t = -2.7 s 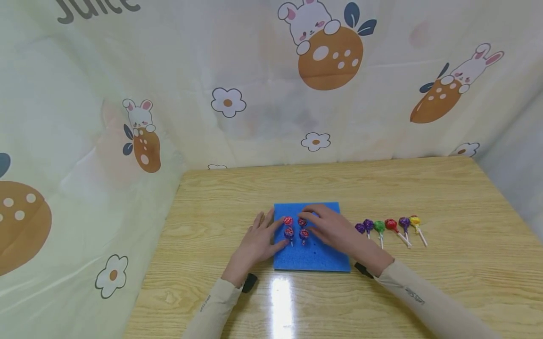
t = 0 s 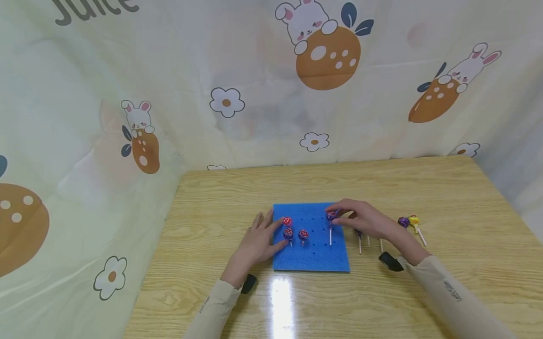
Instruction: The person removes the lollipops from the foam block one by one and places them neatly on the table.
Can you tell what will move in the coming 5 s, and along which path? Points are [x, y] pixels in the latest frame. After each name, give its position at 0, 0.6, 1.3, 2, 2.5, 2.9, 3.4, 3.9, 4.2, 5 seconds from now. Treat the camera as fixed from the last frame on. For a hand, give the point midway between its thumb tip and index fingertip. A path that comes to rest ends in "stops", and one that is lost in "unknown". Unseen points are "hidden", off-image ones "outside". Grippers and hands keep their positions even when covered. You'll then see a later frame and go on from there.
purple lollipop: [331, 219] [348, 220] [366, 220] [381, 221] [393, 220] [401, 218] [419, 214] [431, 219] [426, 221] [426, 219]
right hand: [337, 215] [353, 214] [370, 214] [384, 214] [396, 214] [405, 212] [421, 208] [430, 214] [426, 217] [423, 214]

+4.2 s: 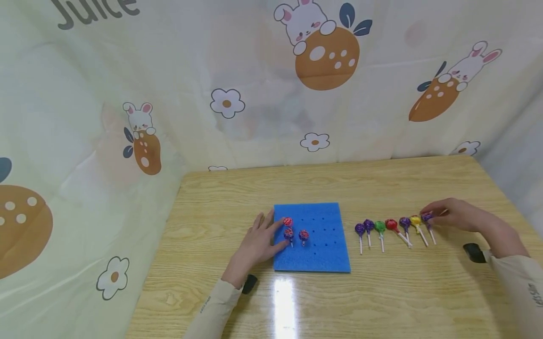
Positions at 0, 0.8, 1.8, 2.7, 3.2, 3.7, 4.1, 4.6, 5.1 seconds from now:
right hand: [427, 217] [425, 213] [419, 208] [397, 210] [380, 212] [357, 217] [341, 226] [320, 232] [311, 233]

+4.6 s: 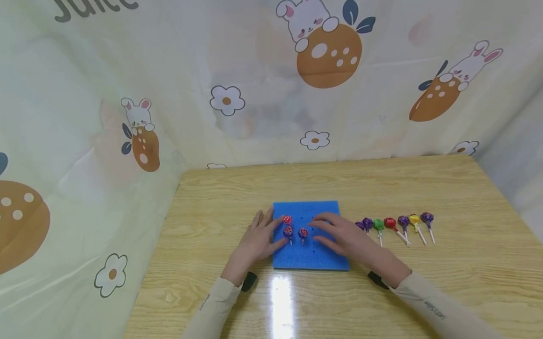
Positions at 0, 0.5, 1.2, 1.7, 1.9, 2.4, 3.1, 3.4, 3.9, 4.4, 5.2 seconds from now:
purple lollipop: [303, 235] [303, 235] [303, 234] [304, 230] [305, 233] [311, 234] [325, 234] [333, 232] [345, 231] [356, 230] [372, 228]
right hand: [320, 232] [310, 232] [311, 233] [311, 227] [312, 227] [317, 227] [331, 227] [338, 226] [349, 225] [360, 224] [376, 221]

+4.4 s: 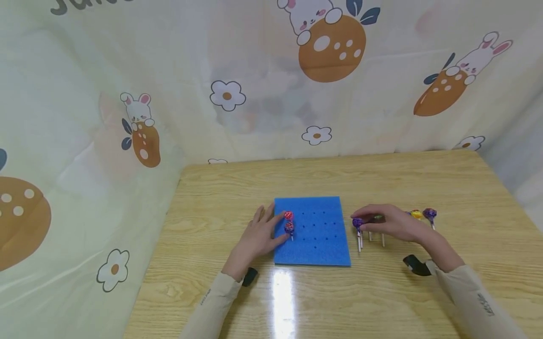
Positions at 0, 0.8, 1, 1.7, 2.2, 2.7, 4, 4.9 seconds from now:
purple lollipop: [357, 227] [376, 227] [380, 226] [390, 227] [401, 226] [410, 224] [452, 216] [445, 213]
right hand: [362, 221] [378, 218] [382, 218] [392, 218] [401, 217] [410, 216] [447, 211] [446, 210]

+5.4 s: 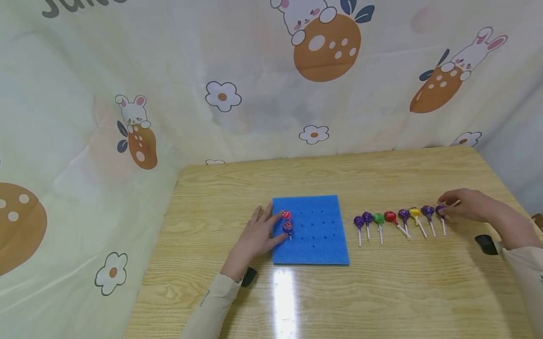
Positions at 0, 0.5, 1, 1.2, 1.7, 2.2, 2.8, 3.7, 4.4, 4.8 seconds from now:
right hand: [444, 205] [438, 199] [418, 199] [409, 200] [384, 204] [346, 210] [307, 213] [296, 214] [296, 212] [301, 211]

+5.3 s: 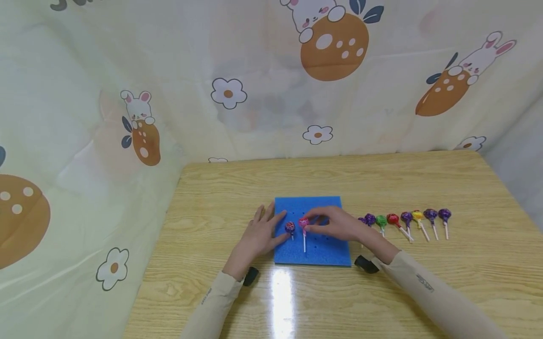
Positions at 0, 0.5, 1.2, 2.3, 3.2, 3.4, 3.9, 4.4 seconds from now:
pink lollipop: [304, 227] [308, 225] [328, 225] [353, 226] [371, 227] [374, 227] [381, 226] [393, 223]
right hand: [311, 224] [316, 223] [334, 223] [359, 224] [378, 223] [381, 223] [387, 222] [397, 219]

